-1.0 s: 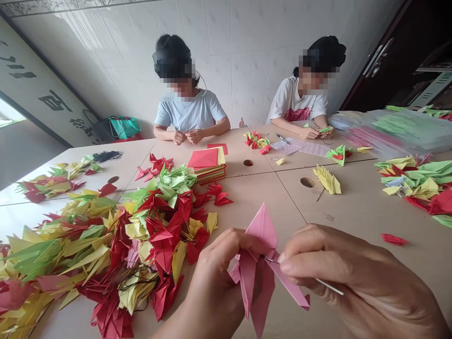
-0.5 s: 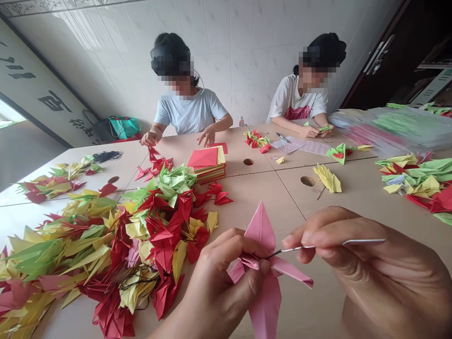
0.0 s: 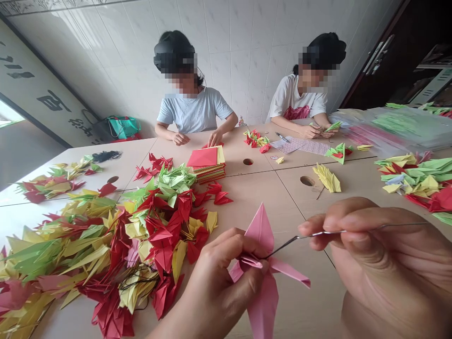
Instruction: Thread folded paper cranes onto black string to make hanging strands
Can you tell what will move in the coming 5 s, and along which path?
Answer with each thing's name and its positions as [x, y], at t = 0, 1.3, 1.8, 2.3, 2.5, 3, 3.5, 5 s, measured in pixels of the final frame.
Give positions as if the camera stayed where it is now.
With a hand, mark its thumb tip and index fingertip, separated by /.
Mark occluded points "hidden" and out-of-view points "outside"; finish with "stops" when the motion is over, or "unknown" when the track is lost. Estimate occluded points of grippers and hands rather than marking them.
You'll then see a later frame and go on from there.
pink paper cranes on black string: [263, 266] [251, 267] [246, 261] [241, 256] [243, 256] [259, 272] outside [253, 283]
long metal needle: [364, 229] [434, 205] outside [317, 226] [298, 229] [293, 249] stops
left hand: [257, 265]/[270, 266] [245, 265]/[257, 272] unknown
right hand: [342, 230]/[344, 231] [436, 203]/outside outside unknown

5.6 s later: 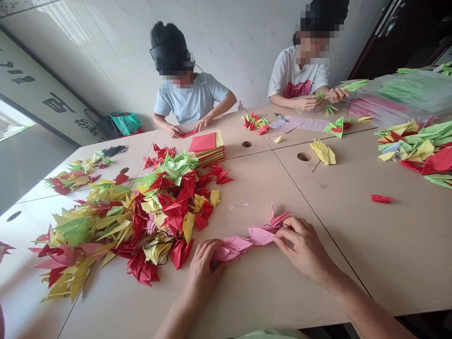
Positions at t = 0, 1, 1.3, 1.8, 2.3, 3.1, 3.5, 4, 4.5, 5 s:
pink paper cranes on black string: [249, 240] [251, 247] [246, 248] [250, 250] [246, 247] [251, 252] [258, 259] [258, 258] [258, 257] [241, 257]
left hand: [223, 259]/[225, 244] [225, 262]/[233, 252] [230, 265]/[234, 255] [233, 264]/[233, 253] [213, 265]/[216, 251] [245, 276]/[243, 247] [263, 268]/[266, 247] [263, 270]/[266, 248] [268, 270]/[264, 246] [284, 260]/[292, 256]
right hand: [277, 234]/[278, 240] [268, 243]/[267, 245] [245, 262]/[249, 263] [263, 251]/[264, 253] [296, 237]/[297, 240] [295, 241]/[283, 233] [292, 244]/[278, 245] [295, 245]/[284, 245] [293, 262]/[290, 248] [291, 256]/[283, 256]

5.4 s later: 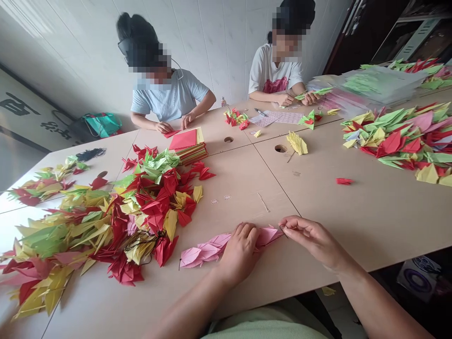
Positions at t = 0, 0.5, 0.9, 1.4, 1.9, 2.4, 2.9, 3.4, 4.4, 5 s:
pink paper cranes on black string: [226, 246] [227, 247] [225, 247] [232, 243] [234, 243] [236, 243] [227, 247] [230, 246] [235, 245] [237, 245]
left hand: [259, 245]/[263, 240] [259, 245]/[263, 241] [262, 251]/[266, 243] [245, 274]/[247, 257] [251, 284]/[249, 252] [247, 291]/[247, 259] [212, 267]/[209, 238] [215, 262]/[213, 239] [207, 272]/[206, 258] [225, 270]/[219, 253]
right hand: [284, 228]/[286, 236] [314, 209]/[313, 210] [280, 237]/[272, 232] [268, 241]/[261, 236] [258, 246]/[249, 242] [264, 254]/[254, 239] [242, 254]/[231, 234] [239, 244]/[229, 244] [249, 263]/[238, 244] unknown

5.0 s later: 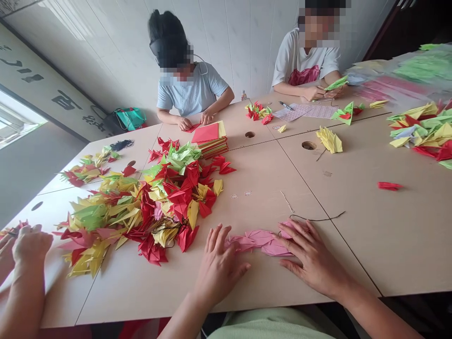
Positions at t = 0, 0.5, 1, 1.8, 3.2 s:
pink paper cranes on black string: [258, 241] [262, 243] [267, 241] [266, 238] [263, 237]
left hand: [245, 264]/[239, 246] [266, 258]/[258, 240] [294, 271]/[283, 242] [275, 249]/[275, 233] [266, 248]/[270, 233]

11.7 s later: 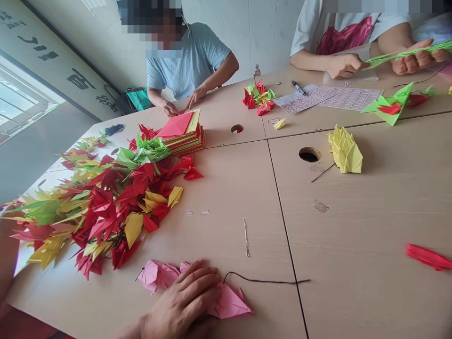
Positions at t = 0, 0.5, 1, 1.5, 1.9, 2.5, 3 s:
pink paper cranes on black string: [194, 287] [184, 286] [178, 289] [173, 282] [170, 280] [168, 279] [166, 281]
left hand: [212, 317]/[221, 291] [206, 304]/[217, 288] [213, 319]/[216, 279] [202, 302]/[205, 287] [199, 293]/[202, 277] [200, 293]/[204, 278] [199, 293]/[203, 282]

